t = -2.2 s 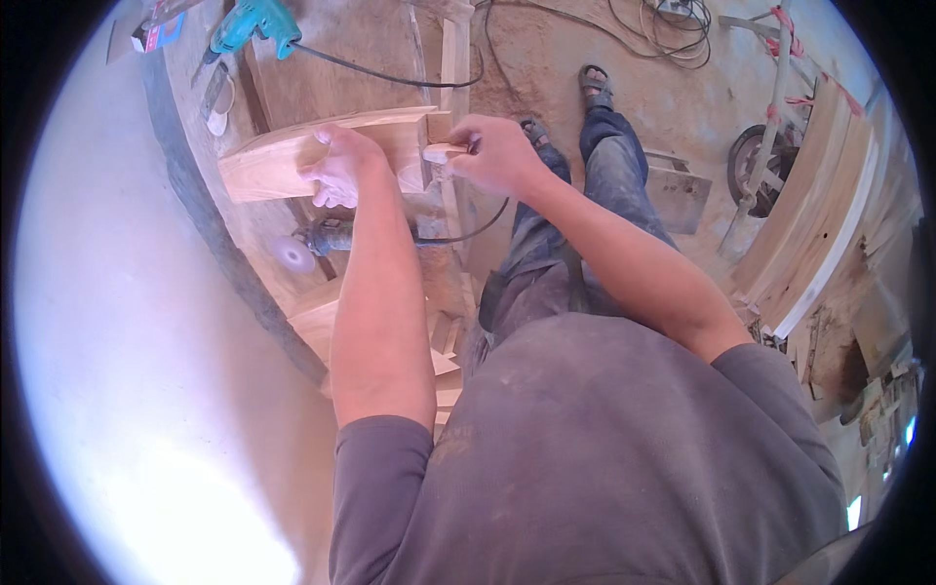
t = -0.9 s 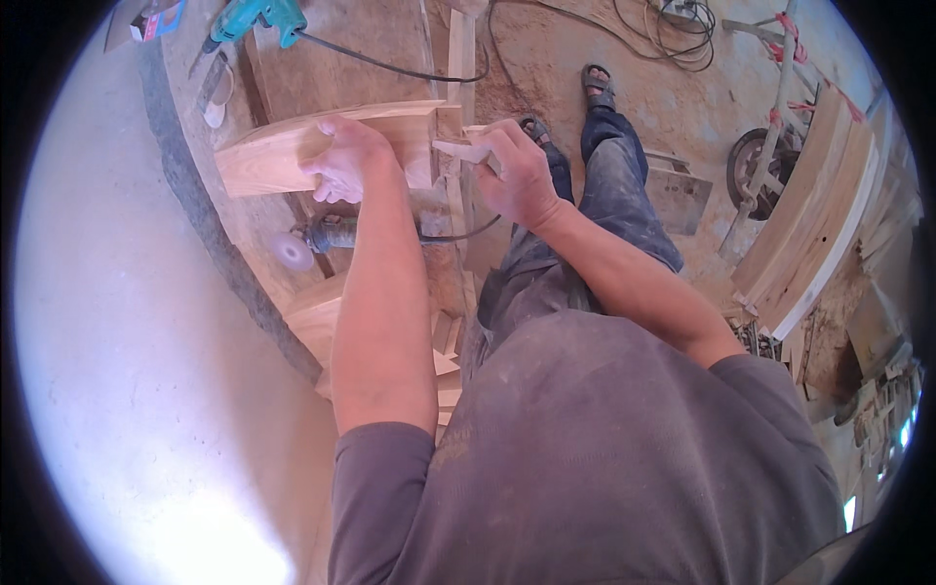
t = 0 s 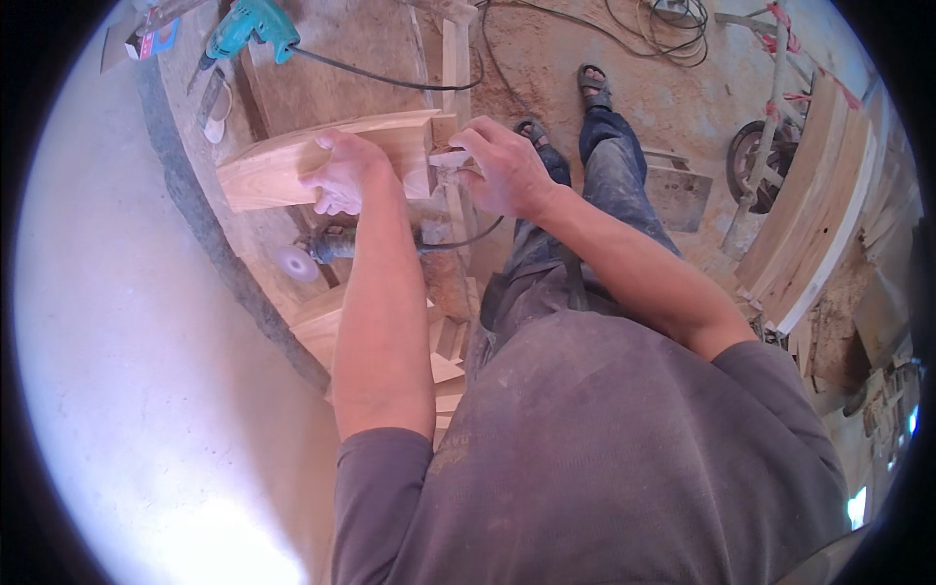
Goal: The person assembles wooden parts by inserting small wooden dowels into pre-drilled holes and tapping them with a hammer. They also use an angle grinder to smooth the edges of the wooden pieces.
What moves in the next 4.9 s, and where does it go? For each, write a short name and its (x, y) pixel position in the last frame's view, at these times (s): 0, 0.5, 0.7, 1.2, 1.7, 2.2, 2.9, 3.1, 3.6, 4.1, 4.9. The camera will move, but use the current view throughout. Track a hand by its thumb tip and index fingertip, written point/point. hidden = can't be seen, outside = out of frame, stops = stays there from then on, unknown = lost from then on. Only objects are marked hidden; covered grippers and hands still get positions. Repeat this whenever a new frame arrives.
curved wooden block with tenons: (329, 159) (330, 157) (296, 169) stops
small tapered wooden dowel: (452, 159) (511, 138) (461, 107) (304, 89) (132, 45) (115, 41) hidden hidden hidden hidden outside
left hand: (323, 138)/(308, 187) (340, 128)/(317, 171) (371, 146)/(338, 166) (303, 95)/(326, 100) (125, 55)/(151, 37) (117, 42)/(131, 27) unknown
right hand: (468, 167)/(461, 146) (507, 145)/(523, 140) (470, 123)/(487, 118) outside unknown

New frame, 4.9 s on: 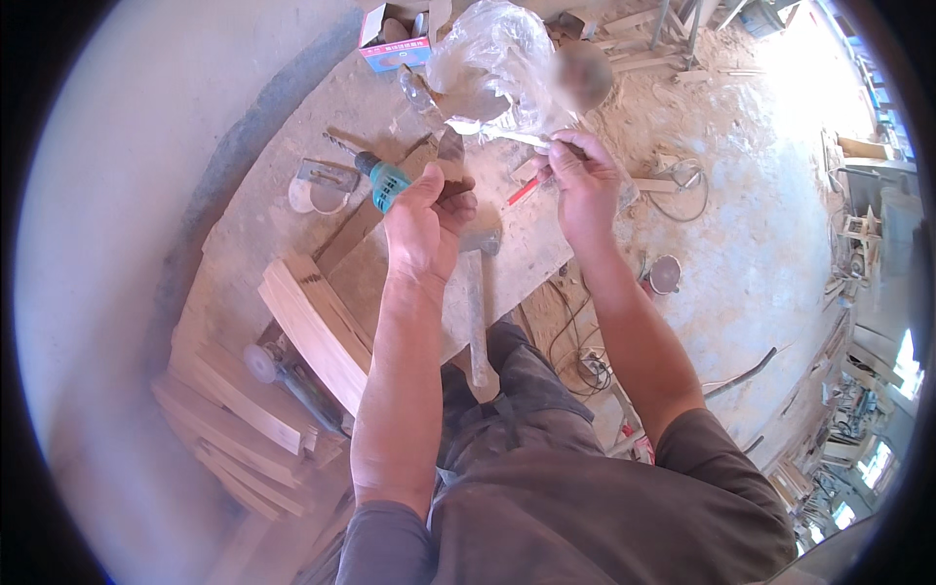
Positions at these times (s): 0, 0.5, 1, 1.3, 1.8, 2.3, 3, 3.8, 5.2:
curved wooden block with tenons: (331, 336) (331, 336) (331, 336) (331, 336) (331, 336) (331, 336) (331, 336) (331, 336) (345, 357)
small tapered wooden dowel: (450, 154) (441, 205) (439, 216) (443, 232) (464, 250) (438, 235) (446, 231) (405, 246) (421, 465)
thin glue applicator stick: (509, 135) (502, 179) (509, 196) (516, 224) (521, 208) (516, 224) (518, 217) hidden hidden
left hand: (430, 167)/(449, 170) (430, 193)/(447, 204) (446, 230)/(438, 203) (442, 240)/(435, 213) (439, 257)/(448, 235) (431, 240)/(426, 227) (413, 238)/(438, 239) (394, 259)/(421, 248) (364, 355)/(342, 325)
right hand: (552, 151)/(549, 139) (531, 191)/(531, 182) (539, 202)/(534, 193) (559, 231)/(554, 223) (546, 203)/(540, 194) (569, 213)/(560, 206) (558, 221)/(557, 217) (488, 149)/(502, 134) (416, 444)/(416, 436)

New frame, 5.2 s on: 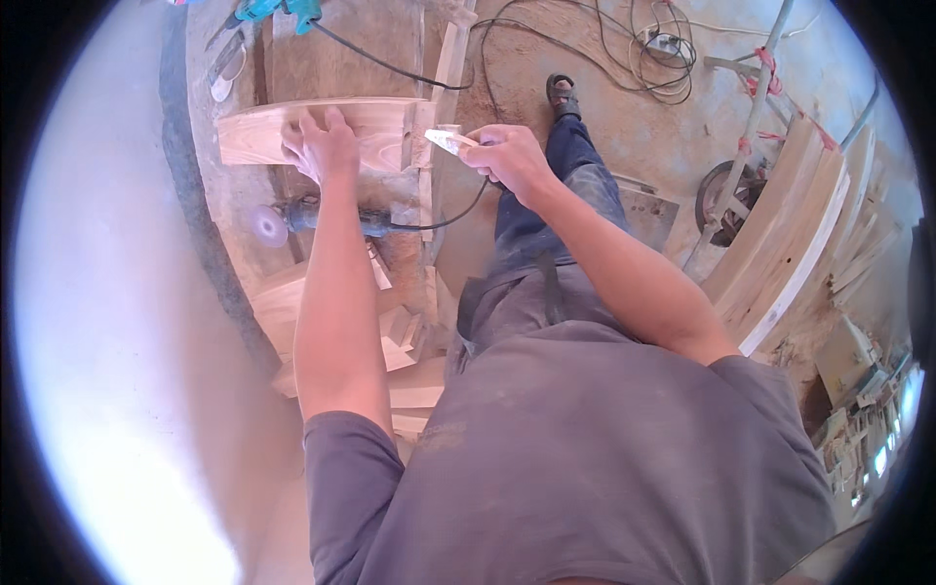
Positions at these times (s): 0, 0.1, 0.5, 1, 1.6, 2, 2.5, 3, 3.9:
curved wooden block with tenons: (322, 135) (321, 135) (324, 136) (321, 136) (322, 135) (321, 139) (322, 136) (318, 130) (302, 139)
small tapered wooden dowel: (452, 142) (449, 143) (434, 143) (428, 140) (420, 134) stops
hatchet with wooden handle: (455, 24) (455, 24) (455, 24) (455, 24) (455, 24) (456, 18) (474, 54) (504, 233) (639, 211)
left hand: (335, 114)/(304, 115) (333, 108)/(304, 109) (340, 106)/(308, 107) (343, 105)/(310, 107) (343, 107)/(315, 108) (347, 109)/(316, 108) (351, 109)/(321, 107) (346, 102)/(318, 98) (387, 147)/(388, 85)
right hand: (463, 155)/(464, 154) (460, 155)/(461, 154) (448, 153)/(453, 157) (442, 152)/(445, 154) (471, 127)/(480, 120) (438, 13)/(449, 3) (428, 94)/(431, 73) (453, 214)/(459, 225) (607, 183)/(615, 191)

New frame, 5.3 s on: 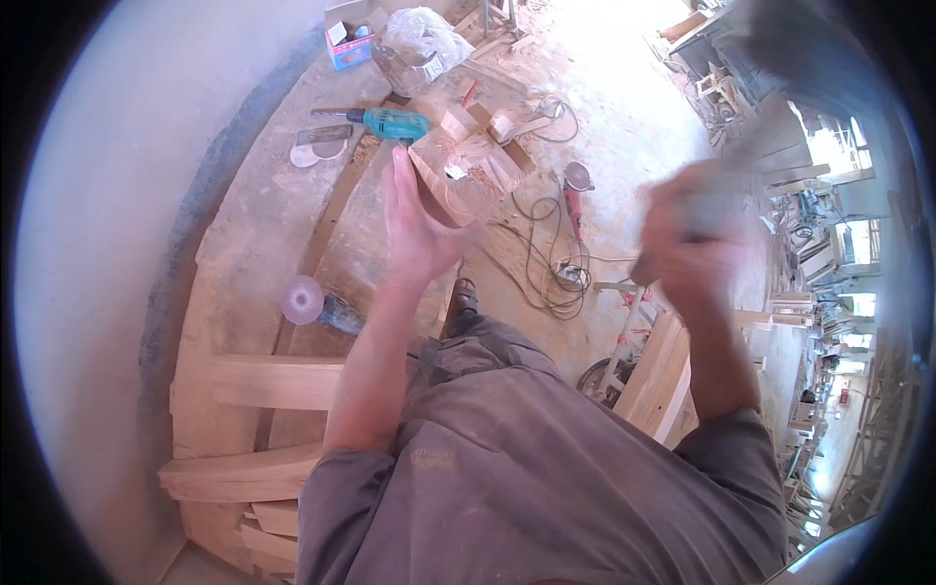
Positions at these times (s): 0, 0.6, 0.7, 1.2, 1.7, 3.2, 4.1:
curved wooden block with tenons: (465, 168) (481, 156) (470, 165) (474, 156) (469, 161) (472, 152) (470, 159)
hatchet with wooden handle: (739, 154) (828, 215) (544, 167) (835, 200) (685, 109) (602, 176) (812, 239)
left hand: (480, 214)/(398, 144) (491, 199)/(412, 134) (489, 202)/(410, 137) (484, 201)/(404, 143) (481, 202)/(405, 144) (492, 198)/(403, 168) (493, 197)/(402, 173)
right hand: (650, 192)/(656, 174) (822, 121)/(796, 121) (585, 209)/(597, 202) (883, 146)/(870, 159) (634, 183)/(648, 166) (591, 251)/(609, 233) (871, 214)/(854, 206)

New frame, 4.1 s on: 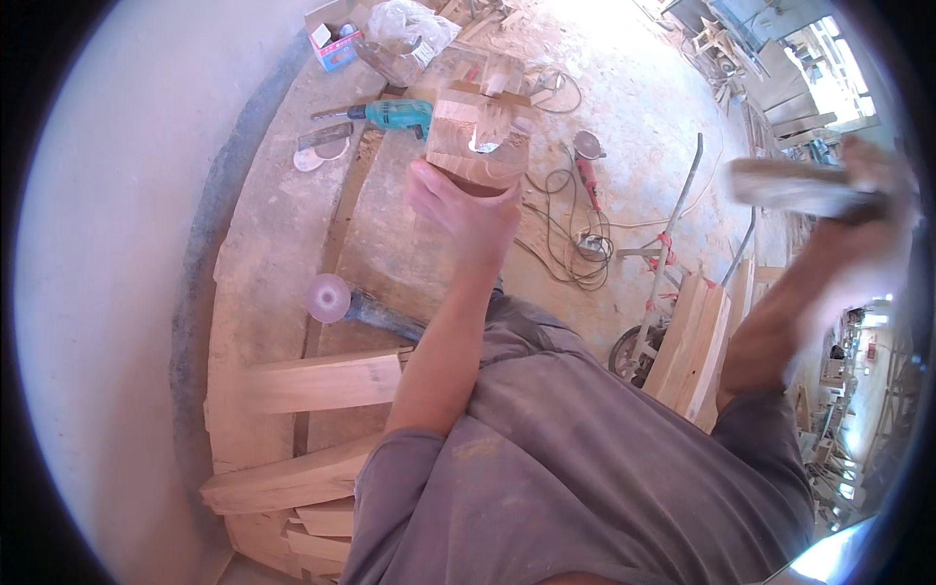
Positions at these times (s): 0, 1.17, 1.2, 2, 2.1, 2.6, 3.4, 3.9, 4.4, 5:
curved wooden block with tenons: (480, 139) (473, 135) (476, 137) (479, 143) (481, 143) (478, 135) (461, 131) (458, 133) (463, 132) (475, 133)
hatchet with wooden handle: (834, 193) (573, 157) (579, 152) (590, 133) (570, 142) (565, 142) (612, 172) (731, 168) (601, 130) (765, 155)
left hand: (507, 175)/(412, 161) (509, 173)/(414, 162) (510, 172)/(416, 160) (513, 172)/(420, 155) (514, 172)/(421, 156) (517, 169)/(425, 151) (504, 171)/(396, 156) (499, 167)/(390, 153) (503, 162)/(395, 150) (508, 173)/(409, 155)
right hand: (886, 167)/(870, 159) (626, 221)/(635, 201) (616, 235)/(626, 214) (616, 228)/(626, 195) (611, 221)/(622, 190) (614, 206)/(622, 188) (563, 251)/(575, 235) (661, 192)/(675, 182) (598, 223)/(607, 201) (695, 189)/(710, 180)

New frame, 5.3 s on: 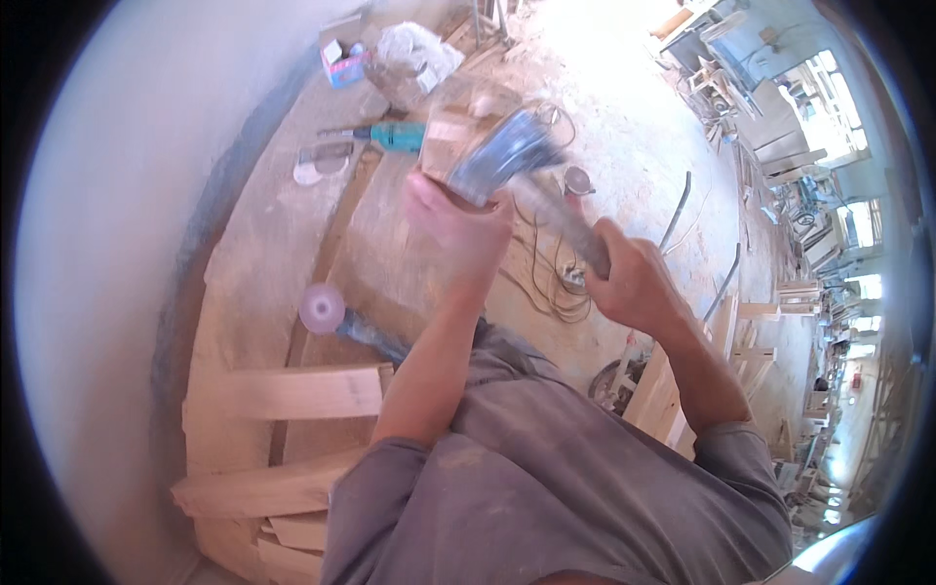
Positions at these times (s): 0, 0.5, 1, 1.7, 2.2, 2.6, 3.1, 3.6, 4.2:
curved wooden block with tenons: (461, 154) (478, 156) (472, 162) (419, 166) (338, 219) (369, 258) (375, 271) (373, 254) (319, 215)
small tapered wooden dowel: (486, 158) (486, 158) (486, 158) (445, 116) (285, 116) (282, 194) hidden hidden hidden
hatchet with wooden handle: (548, 202) (604, 146) (572, 151) (545, 157) (499, 157) (495, 150) stops
left hand: (499, 195)/(414, 176) (502, 190)/(420, 167) (505, 196)/(417, 175) (471, 190)/(400, 176) (369, 167)/(290, 201) (338, 217)/(303, 244) (317, 228)/(303, 252) (351, 232)/(311, 268) (347, 234)/(312, 243)
right hand: (592, 268)/(602, 251) (621, 233)/(627, 219) (612, 239)/(615, 197) (542, 198)/(546, 200) (490, 194)/(491, 191) (469, 227)/(460, 256) (467, 248)/(453, 256) (475, 265)/(460, 251) (423, 233)/(412, 213)

